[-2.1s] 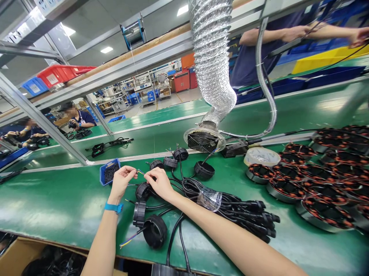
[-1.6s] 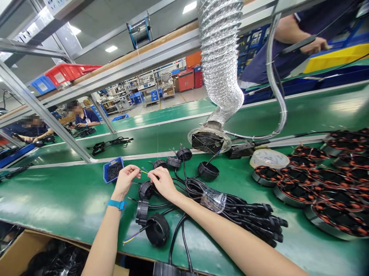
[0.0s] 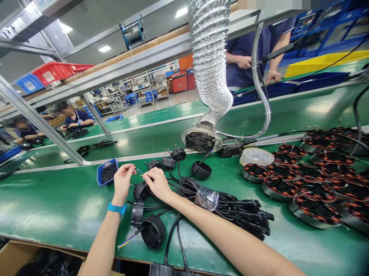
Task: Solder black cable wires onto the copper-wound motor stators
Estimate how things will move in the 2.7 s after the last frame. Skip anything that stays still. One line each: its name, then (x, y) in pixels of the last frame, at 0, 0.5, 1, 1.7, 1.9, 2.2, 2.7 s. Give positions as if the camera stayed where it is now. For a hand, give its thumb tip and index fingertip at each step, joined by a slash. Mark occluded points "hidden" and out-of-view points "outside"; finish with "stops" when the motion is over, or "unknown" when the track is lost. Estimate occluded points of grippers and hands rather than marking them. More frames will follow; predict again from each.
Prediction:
left hand: (134, 167)/(134, 166) (134, 167)/(134, 165) (135, 168)/(134, 166) (136, 171)/(136, 175) (136, 172)/(136, 172) (135, 168)/(131, 164) (135, 168)/(132, 163)

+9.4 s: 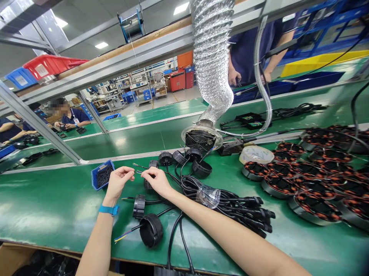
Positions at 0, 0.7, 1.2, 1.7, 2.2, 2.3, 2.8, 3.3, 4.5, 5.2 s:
left hand: (135, 172)/(134, 171) (134, 172)/(134, 171) (137, 173)/(136, 171) (136, 172)/(135, 170) (136, 172)/(135, 171) (136, 173)/(136, 171) (136, 174)/(136, 174) (138, 172)/(139, 174) (136, 171)/(134, 163) (141, 175)/(142, 173)

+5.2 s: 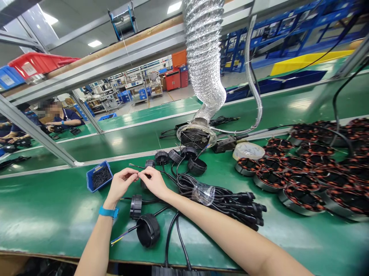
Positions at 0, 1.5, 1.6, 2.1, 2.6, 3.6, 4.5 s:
black round housing with cable: (135, 207) (134, 205) (136, 200) (137, 196) (139, 193) stops
left hand: (137, 175)/(138, 173) (102, 172)/(101, 172) (103, 173)/(100, 174) (104, 174)/(105, 174) (103, 171)/(104, 171) (131, 169)/(132, 171) (129, 168)/(129, 169)
right hand: (139, 174)/(138, 178) (127, 215)/(129, 210) (130, 208)/(134, 204) (133, 192)/(128, 188) (135, 179)/(132, 182) (137, 173)/(135, 177) (136, 173)/(134, 178)

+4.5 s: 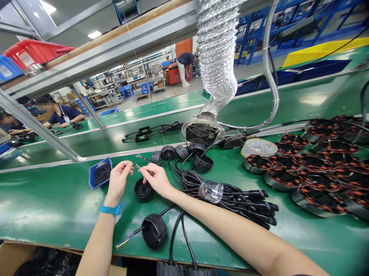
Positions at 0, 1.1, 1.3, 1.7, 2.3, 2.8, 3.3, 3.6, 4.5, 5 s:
black round housing with cable: (144, 189) (143, 191) (143, 190) (143, 190) (144, 191) (143, 192) (143, 192) (143, 192) (146, 185) (146, 176)
left hand: (132, 164)/(133, 165) (132, 164)/(133, 163) (132, 165)/(133, 164) (135, 168)/(136, 167) (132, 166)/(133, 162) (131, 164)/(131, 164) (132, 166)/(134, 164) (136, 169)/(136, 168) (123, 162)/(123, 161) (105, 168)/(102, 169)
right hand: (140, 169)/(138, 174) (139, 171)/(137, 176) (139, 171)/(137, 176) (139, 171)/(137, 176) (139, 172)/(137, 176) (138, 174)/(136, 178) (137, 174)/(135, 178) (137, 174)/(136, 178) (145, 170)/(144, 161) (122, 246)/(126, 229)

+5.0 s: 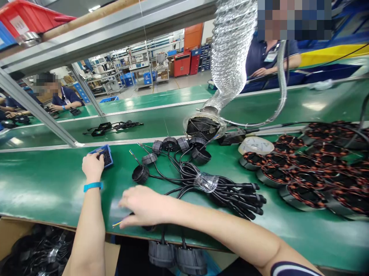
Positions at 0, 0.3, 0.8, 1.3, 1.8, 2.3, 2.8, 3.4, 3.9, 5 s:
black round housing with cable: (149, 225) (146, 219) (142, 209) (143, 189) (146, 203) (144, 193) (144, 191) stops
left hand: (103, 154)/(100, 155) (107, 157)/(104, 157) (103, 156)/(105, 156) (101, 154)/(102, 153) (100, 153)/(101, 152) (102, 153)/(103, 152) (105, 152)/(104, 151) (128, 162)/(128, 163) (128, 163)/(128, 164) (132, 157)/(130, 159)
right hand: (118, 225)/(123, 210) (124, 209)/(132, 210) (122, 197)/(128, 199) (133, 173)/(134, 179) (124, 187)/(125, 193) (132, 173)/(131, 180) (136, 170)/(132, 175) (136, 168)/(133, 174) stops

